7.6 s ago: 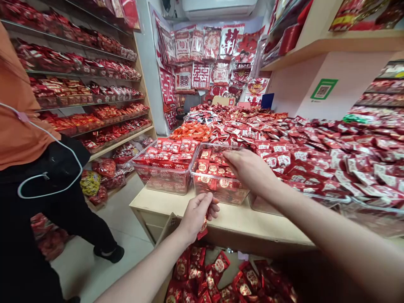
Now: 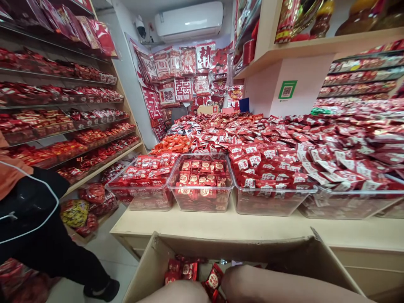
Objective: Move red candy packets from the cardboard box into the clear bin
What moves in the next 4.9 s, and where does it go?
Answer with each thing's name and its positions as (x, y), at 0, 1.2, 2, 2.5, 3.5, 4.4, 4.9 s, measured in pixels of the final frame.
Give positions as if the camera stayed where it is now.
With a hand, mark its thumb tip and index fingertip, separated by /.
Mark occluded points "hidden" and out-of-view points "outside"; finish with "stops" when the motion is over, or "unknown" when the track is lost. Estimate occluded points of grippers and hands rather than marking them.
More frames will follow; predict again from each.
red candy packet with gold emblem: hidden (208, 231) (207, 231) (205, 225) (206, 225) (210, 222) hidden
red candy packet with gold emblem: hidden (192, 268) (187, 267) (185, 269) (191, 267) (190, 279) (189, 281)
left hand: outside (207, 242)/(213, 227) (206, 238)/(214, 240) (205, 241)/(209, 229) (206, 237)/(205, 224) (204, 244)/(206, 228) (203, 246)/(206, 235)
right hand: outside (208, 234)/(207, 240) (208, 220)/(210, 233) (209, 219)/(205, 223) (210, 231)/(209, 210) (216, 230)/(208, 222) (206, 160)/(205, 160)

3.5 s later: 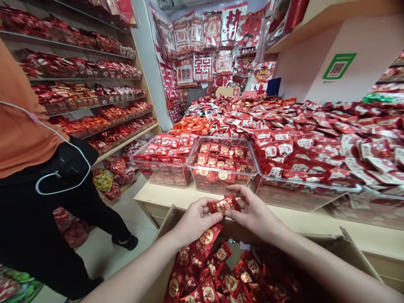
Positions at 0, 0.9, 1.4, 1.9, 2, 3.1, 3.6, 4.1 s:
red candy packet with gold emblem: (207, 237) (206, 248) (204, 248) (202, 236) (201, 233) (208, 210) (219, 226) (215, 207)
left hand: (223, 215)/(222, 204) (221, 220)/(223, 207) (220, 222)/(221, 213) (210, 208)/(212, 200) (208, 205)/(208, 196) (204, 199)/(203, 204) (217, 211)/(216, 217) (209, 199)/(206, 201)
right hand: (227, 210)/(227, 191) (234, 210)/(227, 202) (227, 143)/(225, 142) (224, 153)/(227, 151) (223, 152)/(226, 151) (220, 222)/(216, 215) unknown

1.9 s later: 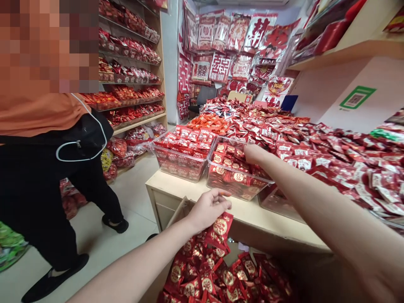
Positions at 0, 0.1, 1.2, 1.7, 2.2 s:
red candy packet with gold emblem: (220, 227) (219, 224) (235, 203) (240, 220) (239, 202)
left hand: (232, 203)/(231, 196) (229, 199)/(228, 191) (229, 193)/(224, 198) (240, 206)/(236, 211) (235, 194)/(229, 196)
right hand: (241, 154)/(244, 153) (243, 154)/(245, 153) (253, 215)/(246, 209) unknown

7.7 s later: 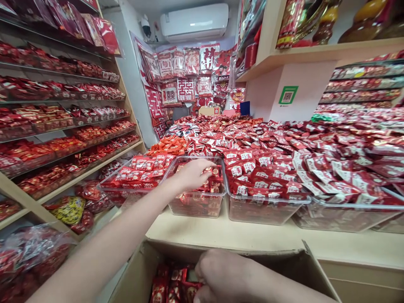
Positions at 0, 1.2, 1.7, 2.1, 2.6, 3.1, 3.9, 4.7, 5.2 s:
red candy packet with gold emblem: hidden (192, 239) (191, 239) (194, 236) (176, 175) hidden hidden hidden hidden
right hand: outside/(208, 292) (195, 235)/(204, 244) (195, 237)/(202, 244) (196, 232)/(202, 239) (195, 241)/(200, 246) (197, 247)/(198, 248) (197, 250)/(199, 251) stops

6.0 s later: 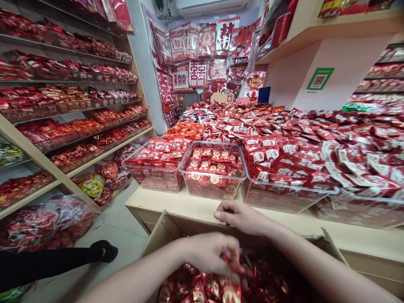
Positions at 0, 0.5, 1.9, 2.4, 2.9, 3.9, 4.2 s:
red candy packet with gold emblem: (243, 269) (220, 201) (218, 202) (219, 209) (217, 187) hidden hidden
red candy packet with gold emblem: (230, 292) (218, 236) (207, 230) hidden hidden hidden (199, 222)
left hand: (240, 284)/(242, 271) (220, 210)/(221, 203) (209, 203)/(217, 207) (220, 223)/(220, 233) (228, 240)/(228, 245) (227, 246)/(231, 250) (194, 195)/(205, 195)
right hand: (215, 214)/(218, 220) (220, 207)/(219, 207) (225, 193)/(224, 200) (217, 209)/(224, 207) (224, 189)/(223, 191) (216, 156)/(220, 153) (207, 178)/(212, 183)

